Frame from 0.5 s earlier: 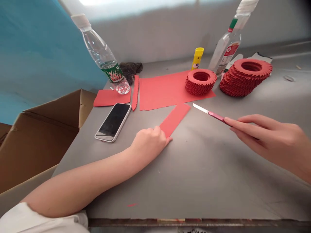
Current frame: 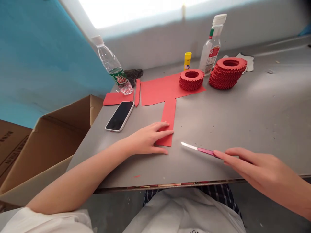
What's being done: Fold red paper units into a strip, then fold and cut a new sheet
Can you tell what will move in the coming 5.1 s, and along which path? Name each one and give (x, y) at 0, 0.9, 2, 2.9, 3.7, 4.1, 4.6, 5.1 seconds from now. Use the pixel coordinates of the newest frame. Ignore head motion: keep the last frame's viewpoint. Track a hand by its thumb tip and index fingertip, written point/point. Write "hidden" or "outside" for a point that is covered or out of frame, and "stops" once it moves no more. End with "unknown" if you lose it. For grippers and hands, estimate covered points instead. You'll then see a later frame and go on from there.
pink-handled craft knife: (200, 120) (193, 154) (192, 155) (190, 155) (190, 159) (189, 155) (189, 158) (187, 156)
left hand: (167, 151)/(173, 131) (169, 146)/(173, 130) (169, 144)/(173, 131) (170, 140)/(172, 134) (172, 144)/(173, 134) (167, 144)/(172, 134) (164, 135)/(168, 137) (165, 137)/(172, 136)

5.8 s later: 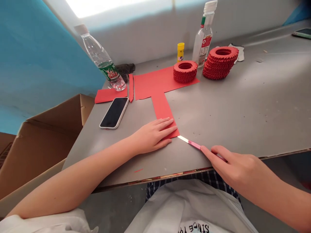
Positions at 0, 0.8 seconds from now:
pink-handled craft knife: (195, 145) (192, 139)
left hand: (170, 141)/(177, 128) (168, 156)/(178, 134)
right hand: (226, 158)/(203, 147) (220, 150)/(198, 140)

